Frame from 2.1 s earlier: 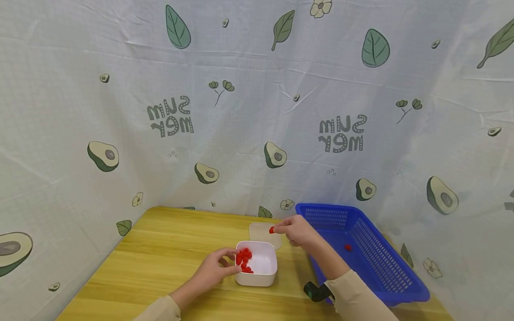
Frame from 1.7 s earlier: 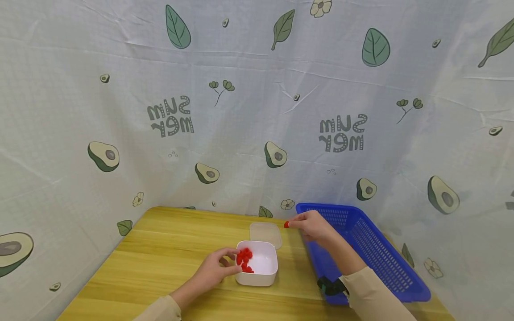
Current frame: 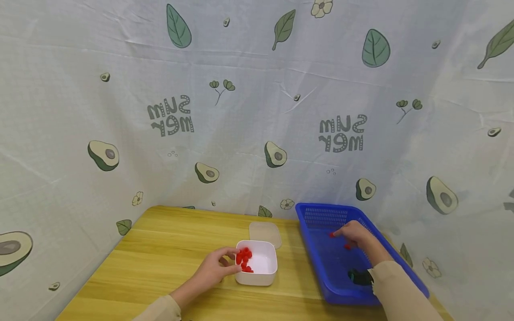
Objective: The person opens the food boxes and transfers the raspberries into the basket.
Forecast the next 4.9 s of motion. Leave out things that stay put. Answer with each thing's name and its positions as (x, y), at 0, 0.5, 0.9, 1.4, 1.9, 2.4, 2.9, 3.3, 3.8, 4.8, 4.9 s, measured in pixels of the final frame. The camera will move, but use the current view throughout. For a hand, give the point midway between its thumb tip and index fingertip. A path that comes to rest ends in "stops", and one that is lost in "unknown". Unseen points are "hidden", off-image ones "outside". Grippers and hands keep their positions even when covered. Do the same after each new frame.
red raspberry: (332, 235) (335, 242) (334, 257) stops
right hand: (350, 236) (353, 243) (356, 244) (340, 236) (319, 226) (301, 225) (283, 231) (273, 237) (264, 246) (258, 264) (259, 265)

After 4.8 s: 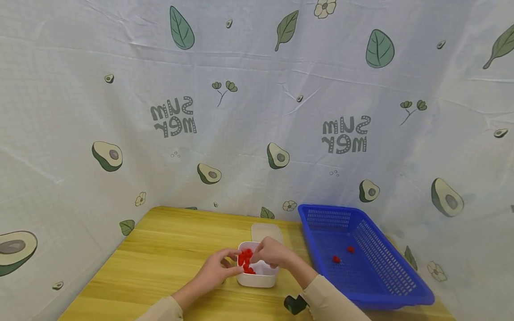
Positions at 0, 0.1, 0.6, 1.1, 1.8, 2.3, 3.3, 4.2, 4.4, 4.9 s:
red raspberry: hidden hidden hidden hidden hidden hidden hidden (252, 257) (253, 256) (260, 241)
right hand: (261, 265) (261, 267) (256, 270) (254, 269) (255, 270) (255, 270) (258, 272) (261, 259) (262, 255) (271, 245)

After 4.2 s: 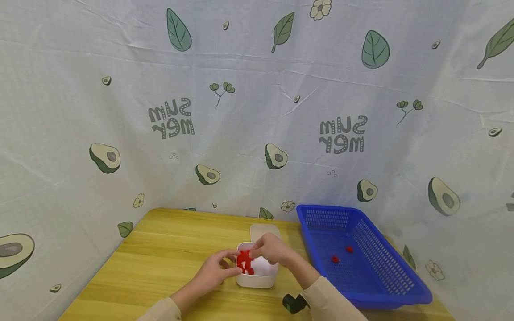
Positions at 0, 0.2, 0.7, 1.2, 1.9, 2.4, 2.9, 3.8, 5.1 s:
red raspberry: (251, 258) (251, 256) (258, 241) (277, 231) (304, 226) (316, 227) (325, 232) (334, 241) (335, 251)
right hand: (259, 259) (260, 255) (269, 245) (289, 235) (317, 229) (328, 232) (341, 238) (353, 243) (329, 233)

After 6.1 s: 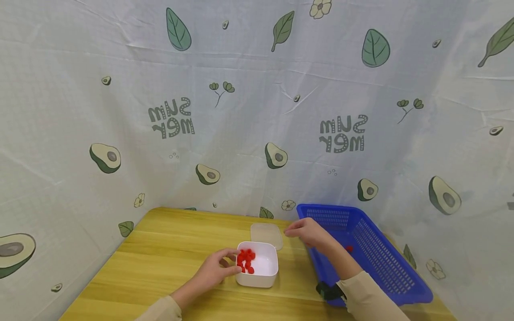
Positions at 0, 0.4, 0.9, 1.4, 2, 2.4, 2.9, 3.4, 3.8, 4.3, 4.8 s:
right hand: (295, 235) (284, 240) (276, 243) (267, 248) (259, 255) (255, 258) (252, 262) (251, 267) stops

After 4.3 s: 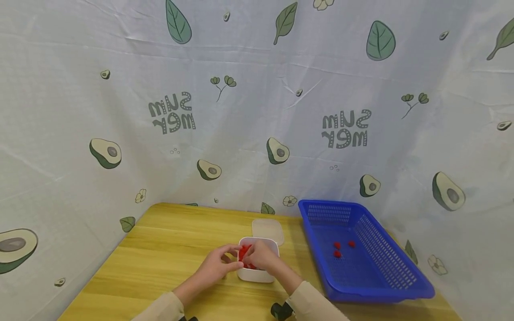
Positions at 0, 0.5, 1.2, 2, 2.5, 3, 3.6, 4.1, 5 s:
red raspberry: hidden hidden hidden hidden (249, 255) (257, 238) (282, 223) (302, 220) (325, 226)
right hand: (252, 264) (252, 264) (251, 264) (252, 260) (256, 253) (268, 242) (293, 226) (314, 223) (342, 230)

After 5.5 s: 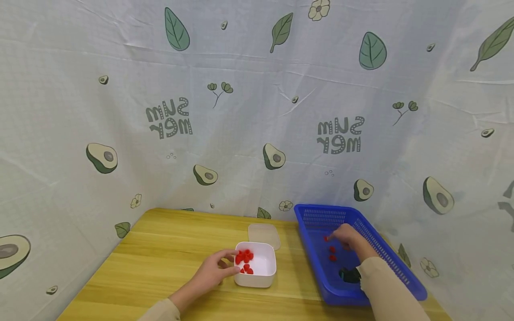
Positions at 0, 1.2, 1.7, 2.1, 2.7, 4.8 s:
right hand: (344, 241) (325, 235) (308, 231) (294, 237) (274, 248) (259, 273)

